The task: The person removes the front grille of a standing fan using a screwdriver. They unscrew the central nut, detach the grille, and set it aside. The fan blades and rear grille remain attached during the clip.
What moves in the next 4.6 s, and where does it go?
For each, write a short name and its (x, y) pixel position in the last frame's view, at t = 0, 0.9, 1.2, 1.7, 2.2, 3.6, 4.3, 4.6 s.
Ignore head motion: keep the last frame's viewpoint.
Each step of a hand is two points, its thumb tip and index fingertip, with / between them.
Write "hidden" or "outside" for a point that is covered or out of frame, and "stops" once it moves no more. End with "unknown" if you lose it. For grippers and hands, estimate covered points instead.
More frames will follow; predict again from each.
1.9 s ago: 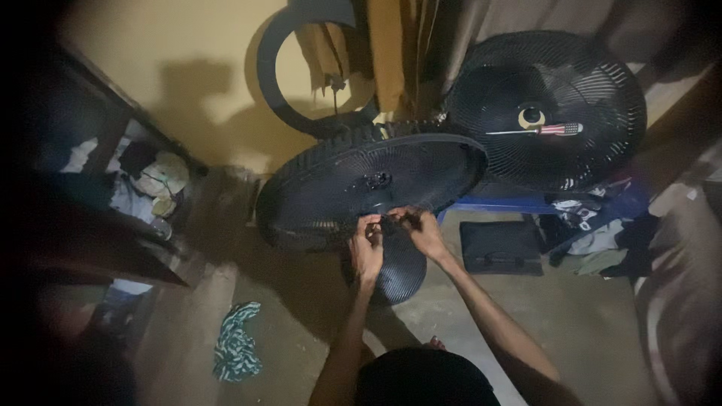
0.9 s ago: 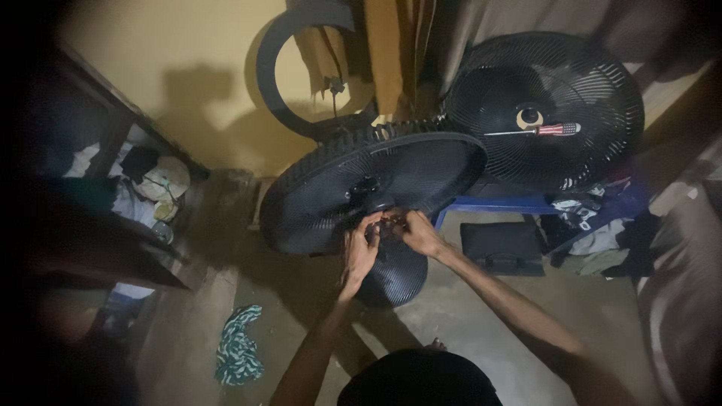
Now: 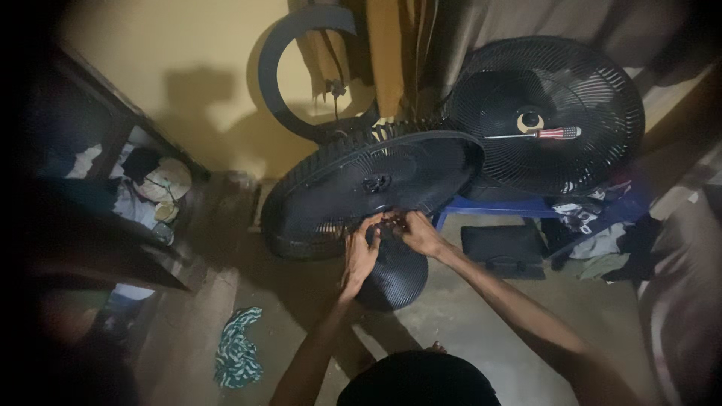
black three-blade fan propeller: (382, 211) (384, 207) (384, 207) (383, 207) (385, 206) (378, 194) (389, 206) (391, 199)
black standing fan with rear grille: (373, 184) (374, 182) (375, 182) (375, 181) (375, 182) (369, 168) (379, 182) (379, 176)
left hand: (378, 227)/(377, 216) (378, 228)/(376, 215) (380, 229)/(377, 214) (378, 233)/(374, 217) (376, 236)/(372, 220) (376, 227)/(375, 223) (383, 227)/(378, 219) (392, 231)/(386, 218)
right hand: (398, 228)/(388, 218) (394, 225)/(390, 217) (392, 221)/(388, 214) (389, 214)/(389, 213) (389, 213)/(394, 218) (417, 220)/(411, 195) (395, 213)/(395, 215) (396, 207)/(396, 207)

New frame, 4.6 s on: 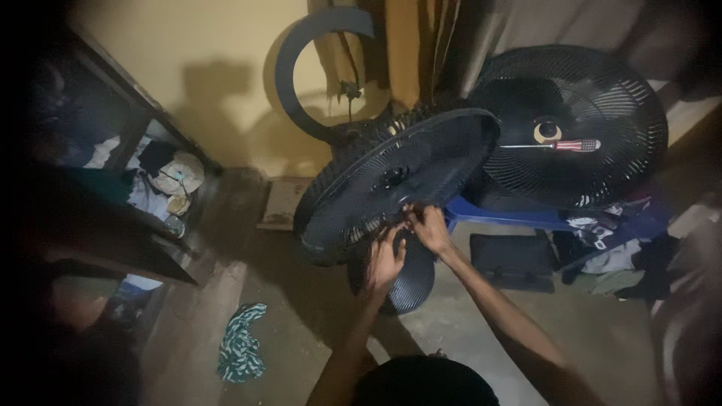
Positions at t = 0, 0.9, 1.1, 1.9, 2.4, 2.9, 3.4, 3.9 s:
black three-blade fan propeller: (405, 204) (401, 199) (400, 201) (398, 200) (399, 199) (391, 216) stops
black standing fan with rear grille: (394, 180) (389, 177) (388, 179) (392, 173) (392, 177) (384, 194) stops
left hand: (405, 237)/(400, 223) (411, 242)/(393, 214) (412, 238)/(397, 209) (390, 237)/(380, 203) (405, 240)/(376, 208) (388, 229)/(366, 209) (394, 227)/(379, 207) (393, 226)/(381, 211)
right hand: (409, 212)/(410, 213) (409, 203)/(410, 205) (407, 202)/(406, 209) (411, 204)/(441, 176) (408, 209)/(417, 179) (386, 231)/(402, 206) (397, 229)/(403, 202) (396, 227)/(404, 200)

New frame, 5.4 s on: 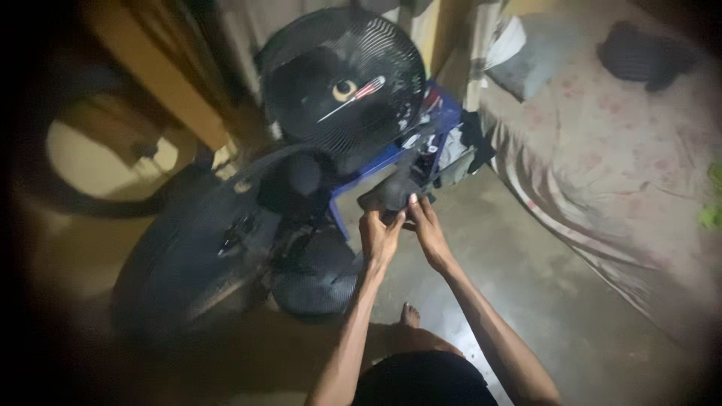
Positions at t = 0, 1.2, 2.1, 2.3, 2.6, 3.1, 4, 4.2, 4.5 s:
black three-blade fan propeller: (391, 201) (407, 122) (363, 100) (361, 99) (358, 89) (349, 90) stops
left hand: (404, 212)/(389, 198) (407, 107)/(386, 104) (366, 94)/(345, 95) (367, 91)/(348, 92) (366, 88)/(352, 86) (343, 131)/(334, 129) (226, 271)/(222, 268) (225, 265)/(229, 259) (214, 264)/(231, 257)
right hand: (414, 201)/(417, 196) (436, 105)/(426, 110) (382, 80)/(376, 81) (381, 82)/(375, 81) (381, 83)/(378, 79) (335, 123)/(333, 129) (244, 243)/(242, 246) (236, 252)/(240, 257) (233, 257)/(235, 255)

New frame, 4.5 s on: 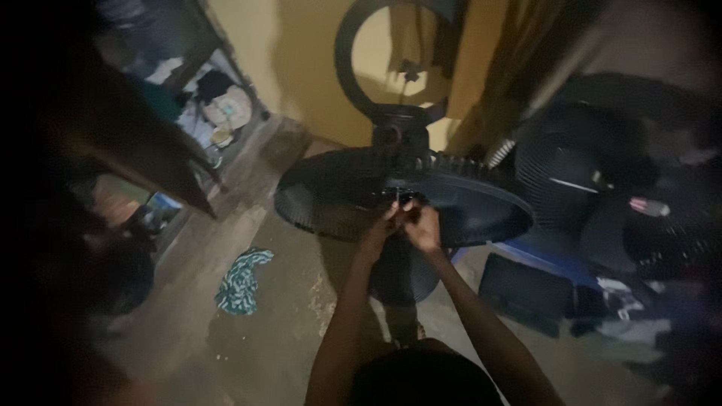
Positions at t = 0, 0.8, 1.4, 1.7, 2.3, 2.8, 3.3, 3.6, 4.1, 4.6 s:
black three-blade fan propeller: (615, 180) (615, 180) (615, 180) (615, 180) (615, 180) (650, 199) (654, 174) stops
screwdriver with flag-pattern handle: (624, 201) (624, 201) (624, 201) (624, 201) (639, 231) (625, 240) (653, 273) (605, 265) (508, 273) (429, 253)
left hand: (392, 207)/(402, 212) (424, 225)/(450, 230) (585, 295)/(604, 285) (639, 267)/(640, 259) (615, 221)/(621, 216) (637, 210)/(635, 204) (689, 224)/(681, 223) (686, 207)/(691, 214) (560, 239)/(566, 236) (436, 213)/(433, 195)
right hand: (403, 214)/(405, 213) (449, 235)/(453, 232) (619, 298)/(618, 298) (660, 281)/(661, 278) (658, 248)/(662, 228) (672, 258)/(670, 253) (690, 315)/(686, 301) (622, 300)/(621, 285) (511, 295)/(507, 287) (433, 278)/(428, 274)

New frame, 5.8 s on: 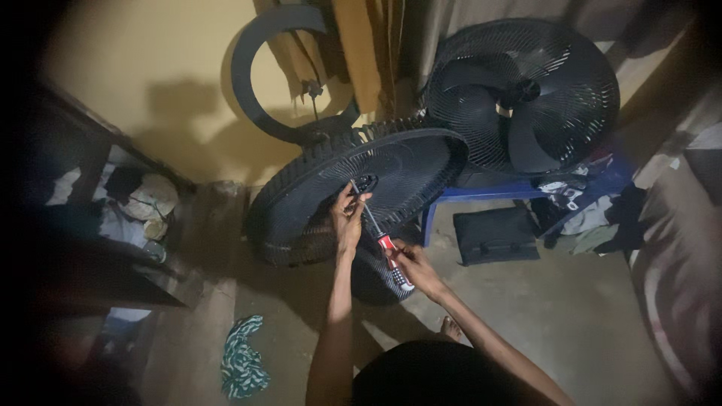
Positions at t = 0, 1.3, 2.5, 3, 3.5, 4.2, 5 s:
screwdriver with flag-pattern handle: (381, 237) (386, 232) (380, 231) (381, 223) stops
left hand: (364, 196)/(354, 182) (368, 192)/(355, 181) (355, 190)/(356, 182) (365, 196)/(369, 191) (362, 196)/(369, 187) (372, 201)/(374, 193) (337, 185)/(343, 177)
right hand: (392, 252)/(384, 256) (405, 244)/(378, 245) (400, 245)/(384, 243) (403, 236)/(385, 235) (403, 237)/(386, 231) (392, 234)/(384, 226) (396, 235)/(389, 227)

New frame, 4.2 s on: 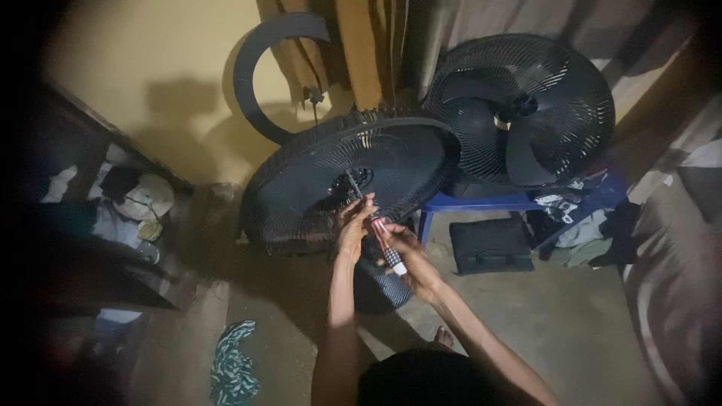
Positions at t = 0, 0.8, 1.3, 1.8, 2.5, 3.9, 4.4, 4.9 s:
left hand: (370, 204)/(372, 196) (335, 187)/(341, 179) (346, 182)/(348, 168) stops

